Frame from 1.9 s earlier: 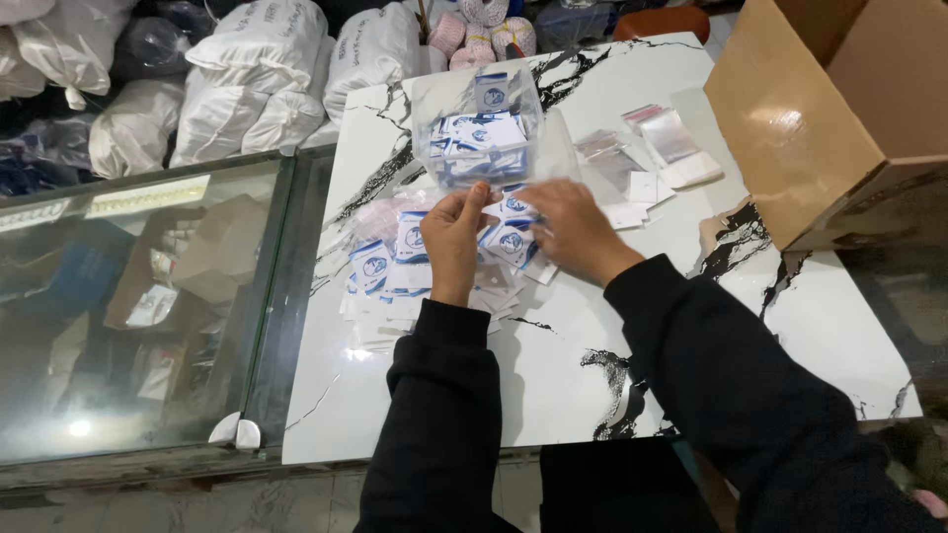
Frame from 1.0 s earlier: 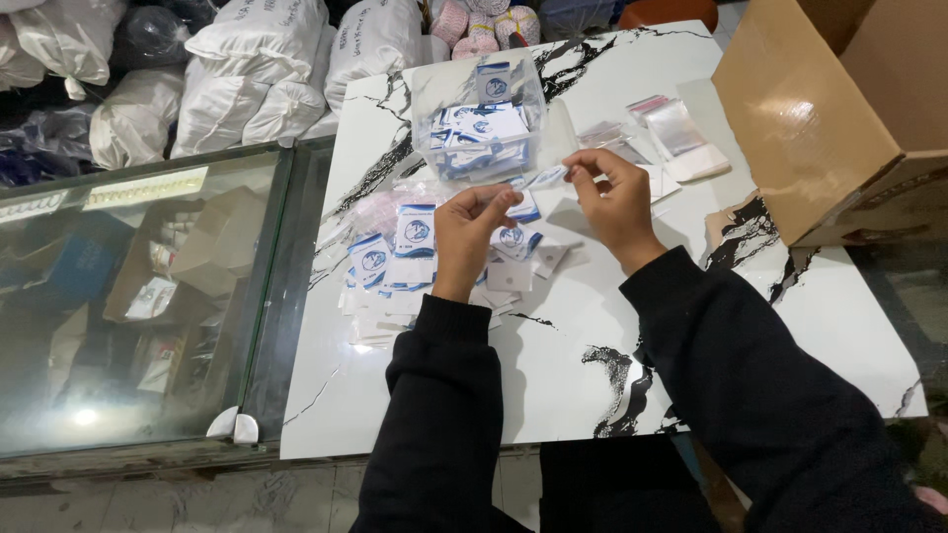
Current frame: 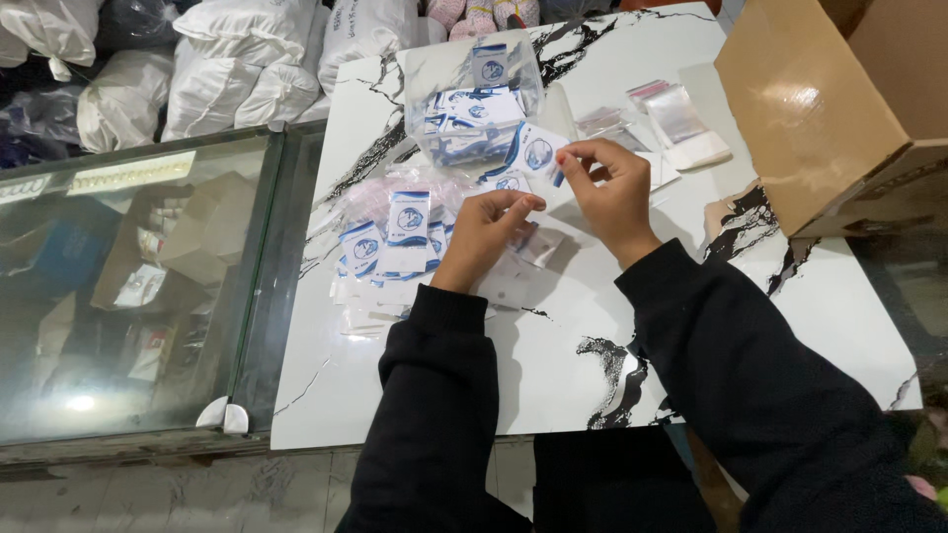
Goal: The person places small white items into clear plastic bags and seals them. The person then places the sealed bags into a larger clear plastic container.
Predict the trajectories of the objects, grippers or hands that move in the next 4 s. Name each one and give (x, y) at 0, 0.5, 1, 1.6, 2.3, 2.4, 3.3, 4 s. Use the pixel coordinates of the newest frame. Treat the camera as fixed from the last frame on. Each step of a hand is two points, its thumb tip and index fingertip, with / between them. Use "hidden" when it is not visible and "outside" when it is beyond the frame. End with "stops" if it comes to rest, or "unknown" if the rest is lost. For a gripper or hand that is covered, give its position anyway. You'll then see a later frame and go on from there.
blue and white logo card: (539, 154) (544, 145) (549, 152) (560, 164) (555, 170) (552, 171) (561, 179) (536, 215)
right hand: (557, 154)/(559, 152) (565, 144)/(567, 146) (578, 151)/(584, 121) (584, 139)/(578, 118) (579, 143)/(574, 123) (578, 146)/(573, 125) (584, 153)/(577, 130) (544, 186)/(536, 176)

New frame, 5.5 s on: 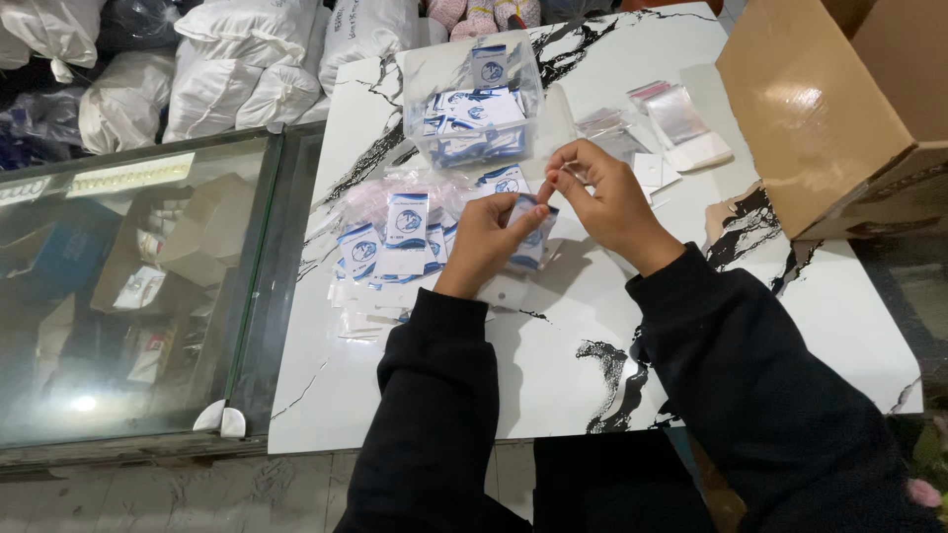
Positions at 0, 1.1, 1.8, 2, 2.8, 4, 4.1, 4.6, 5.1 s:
blue and white logo card: (530, 234) (527, 219) (407, 215) (407, 216) stops
small clear bag with white header: (521, 252) (518, 238) (410, 227) (410, 229) (409, 238) stops
blue and white logo card: (501, 182) (501, 182) (501, 182) (501, 182) (501, 182) (501, 182) (501, 182) (511, 189) (524, 178)
small clear bag with white header: hidden hidden hidden (605, 144) (524, 224) (456, 225) (459, 229) (492, 250) (491, 251)
left hand: (542, 211)/(540, 212) (549, 214)/(554, 214) (415, 234)/(341, 191) (424, 213)/(384, 156) (498, 181)/(514, 167) (405, 165)/(429, 153) (415, 166)/(439, 152) (468, 168)/(481, 158) (479, 172)/(486, 163)
right hand: (550, 172)/(548, 171) (588, 137)/(588, 134) (558, 192)/(556, 171) (590, 183)/(597, 171) (516, 212)/(519, 206) (530, 207)/(524, 188) (531, 205)/(526, 195) (528, 191)/(530, 190) (546, 184)/(544, 168)

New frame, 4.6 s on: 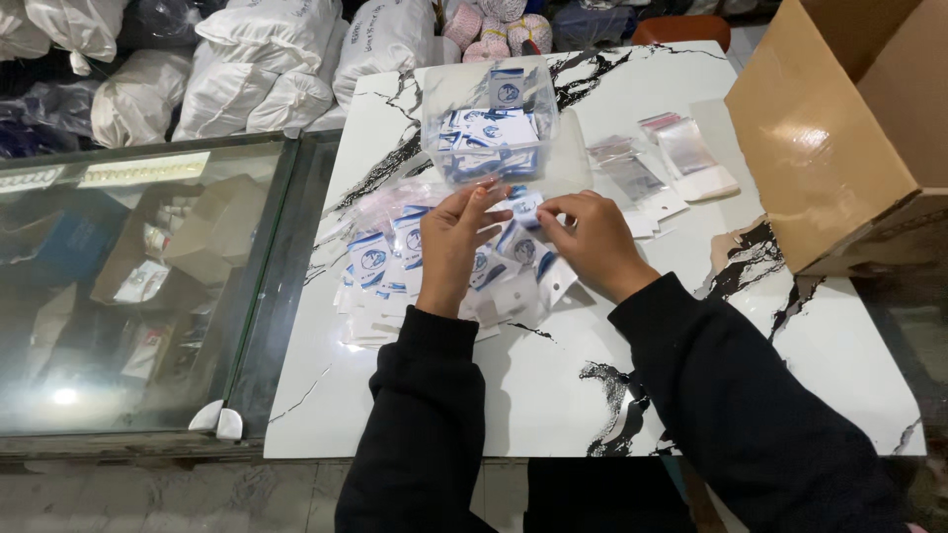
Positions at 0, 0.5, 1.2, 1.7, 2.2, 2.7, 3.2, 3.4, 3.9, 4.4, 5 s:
blue and white logo card: (524, 209) (537, 200) (555, 199) (552, 193) (551, 197) (557, 202) (556, 199) (559, 196) (555, 205) (563, 203) (540, 236)
small clear bag with white header: (502, 266) (501, 268) (512, 286) (508, 296) (506, 302) (509, 302) (508, 308) (509, 304) (508, 302) (503, 302) (510, 296)
left hand: (485, 186)/(496, 177) (495, 191)/(501, 183) (530, 211)/(534, 212) (540, 219)/(543, 226) (540, 225)/(543, 232) (541, 222)/(543, 229) (548, 232)/(552, 245) (542, 224)/(549, 240) (542, 224)/(544, 241) (541, 221)/(550, 237) (551, 229)/(553, 236)
right hand: (540, 212)/(542, 210) (557, 206)/(556, 191) (578, 180)/(571, 175) (565, 197)/(566, 166) (579, 178)/(574, 162) (580, 182)/(578, 166) (582, 185)/(583, 169) (585, 184)/(595, 172) (578, 194)/(585, 183) (585, 183)/(582, 166) (562, 207)/(553, 185)

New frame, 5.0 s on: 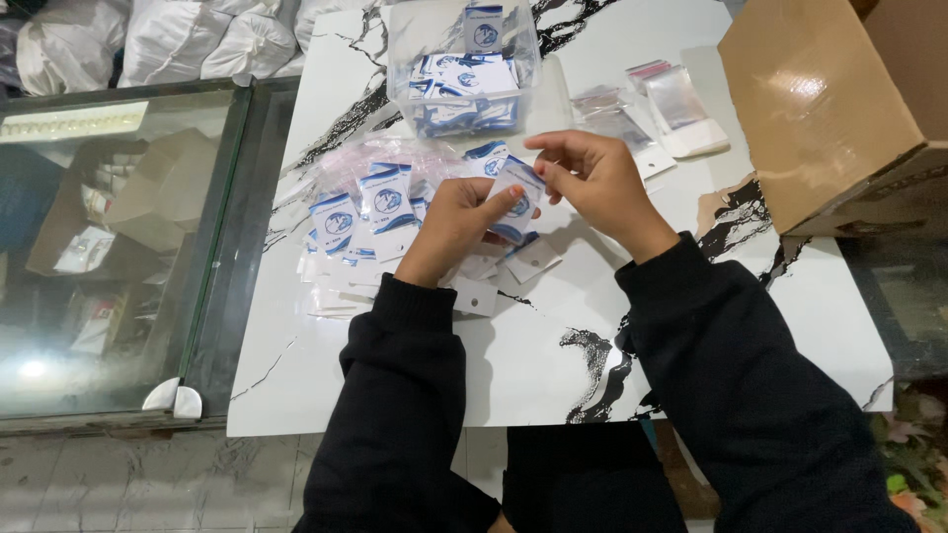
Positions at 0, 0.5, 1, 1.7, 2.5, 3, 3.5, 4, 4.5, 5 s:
blue and white logo card: (514, 198) (518, 204) (515, 208) (514, 201) (511, 217) (511, 230) (511, 229) (509, 241) (505, 228) (392, 178)
small clear bag with white header: (483, 264) (511, 245) (506, 244) (504, 235) (504, 240) (505, 244) (504, 242) (507, 250) (503, 240) (396, 189)
left hand: (526, 191)/(528, 198) (530, 198)/(539, 193) (533, 199)/(532, 189) (524, 192)/(529, 187) (539, 209)/(546, 170) (549, 214)/(552, 167) (536, 213)/(539, 164) (543, 221)/(544, 166) (525, 195)/(531, 184) (399, 188)/(366, 163)
right hand: (538, 167)/(528, 142) (533, 164)/(534, 149) (537, 156)/(537, 157) (538, 154)/(539, 153) (541, 155)/(540, 157) (544, 156)/(539, 160) (547, 154)/(543, 165) (537, 166)/(532, 173) (598, 114)/(607, 108) (600, 166)/(614, 158)

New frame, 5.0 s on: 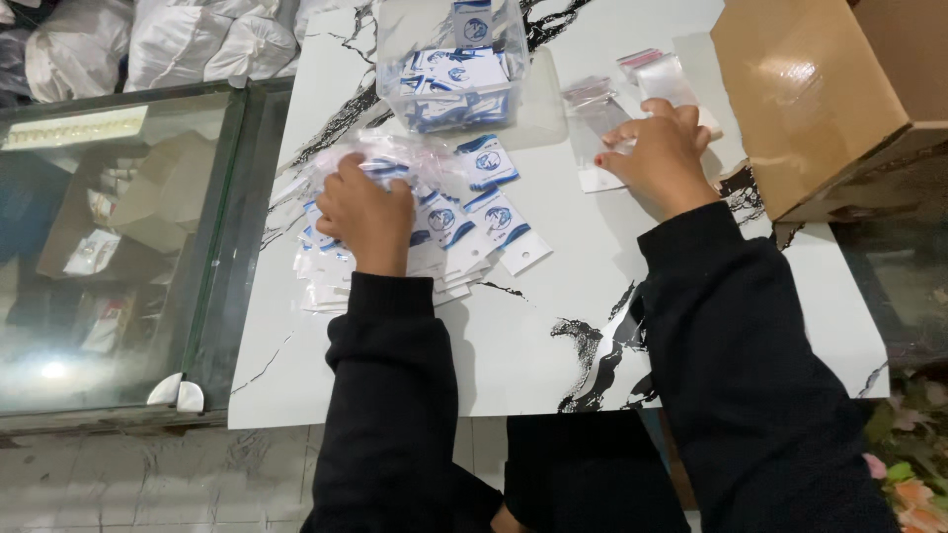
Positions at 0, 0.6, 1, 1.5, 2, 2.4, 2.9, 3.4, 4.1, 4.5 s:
blue and white logo card: (387, 175) (375, 193) stops
small clear bag with white header: (391, 185) (374, 210) stops
blue and white logo card: (486, 161) (486, 161) (486, 161) (486, 161) (486, 161) (486, 161) (479, 164) (484, 159) (514, 147) (524, 150)
small clear bag with white header: (610, 136) (574, 143) (473, 212) (443, 215) (441, 214) (444, 214) (447, 220) (451, 222) (458, 228) (461, 236)
left hand: (394, 184)/(361, 161) (456, 148)/(474, 142) (449, 153)/(460, 130) (402, 133)/(409, 126) (407, 133)/(412, 129) (401, 135)/(409, 125) (423, 143)/(414, 126) (429, 141)/(418, 127) (468, 155)/(457, 139) (487, 169)/(472, 143)
right hand: (594, 158)/(608, 148) (557, 124)/(556, 113) (489, 208)/(483, 187) (512, 185)/(506, 174) (539, 173)/(531, 161) (602, 121)/(600, 101) (509, 162)/(506, 160) (505, 161)/(508, 164) (547, 132)/(537, 131) (548, 132)/(535, 139)

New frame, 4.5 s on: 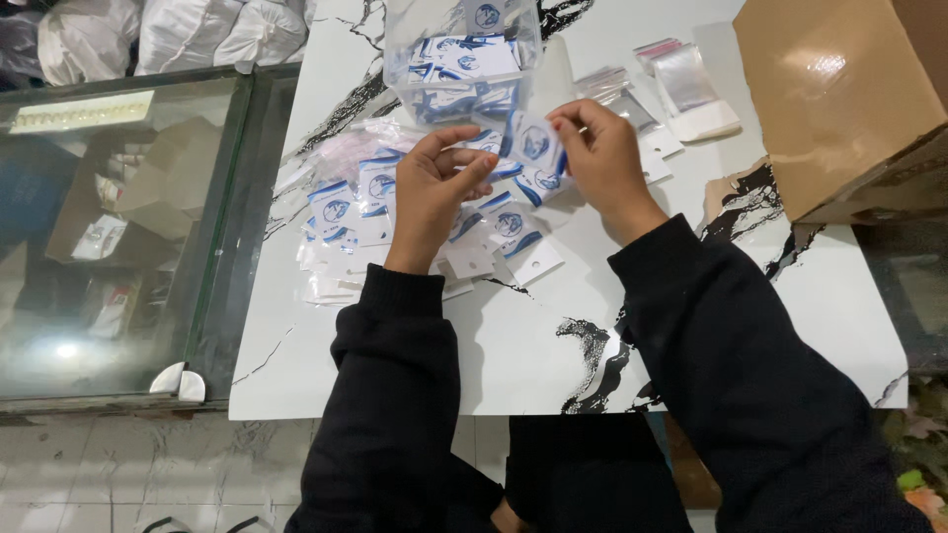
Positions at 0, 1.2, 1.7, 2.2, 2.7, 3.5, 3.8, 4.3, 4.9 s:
blue and white logo card: (533, 142) (536, 180) (520, 184) (501, 186) (505, 181) (500, 191) (500, 192) (510, 198) (506, 220)
small clear bag with white header: (467, 230) (477, 252) (478, 252) (480, 242) (485, 232) (486, 228) (487, 228) (494, 232) (496, 238)
left hand: (494, 161)/(480, 133) (521, 203)/(515, 165) (530, 203)/(523, 166) (511, 181)/(495, 146) (526, 187)/(516, 169) (516, 178)/(510, 163) (516, 176)/(511, 164) (536, 194)/(529, 166) (531, 192)/(529, 162)
right hand: (559, 123)/(545, 130) (547, 140)/(532, 148) (512, 161)/(510, 127) (503, 183)/(510, 157) (528, 151)/(522, 146) (520, 159)/(518, 156) (521, 156)/(521, 155) (537, 137)/(532, 143) (534, 143)/(527, 147)

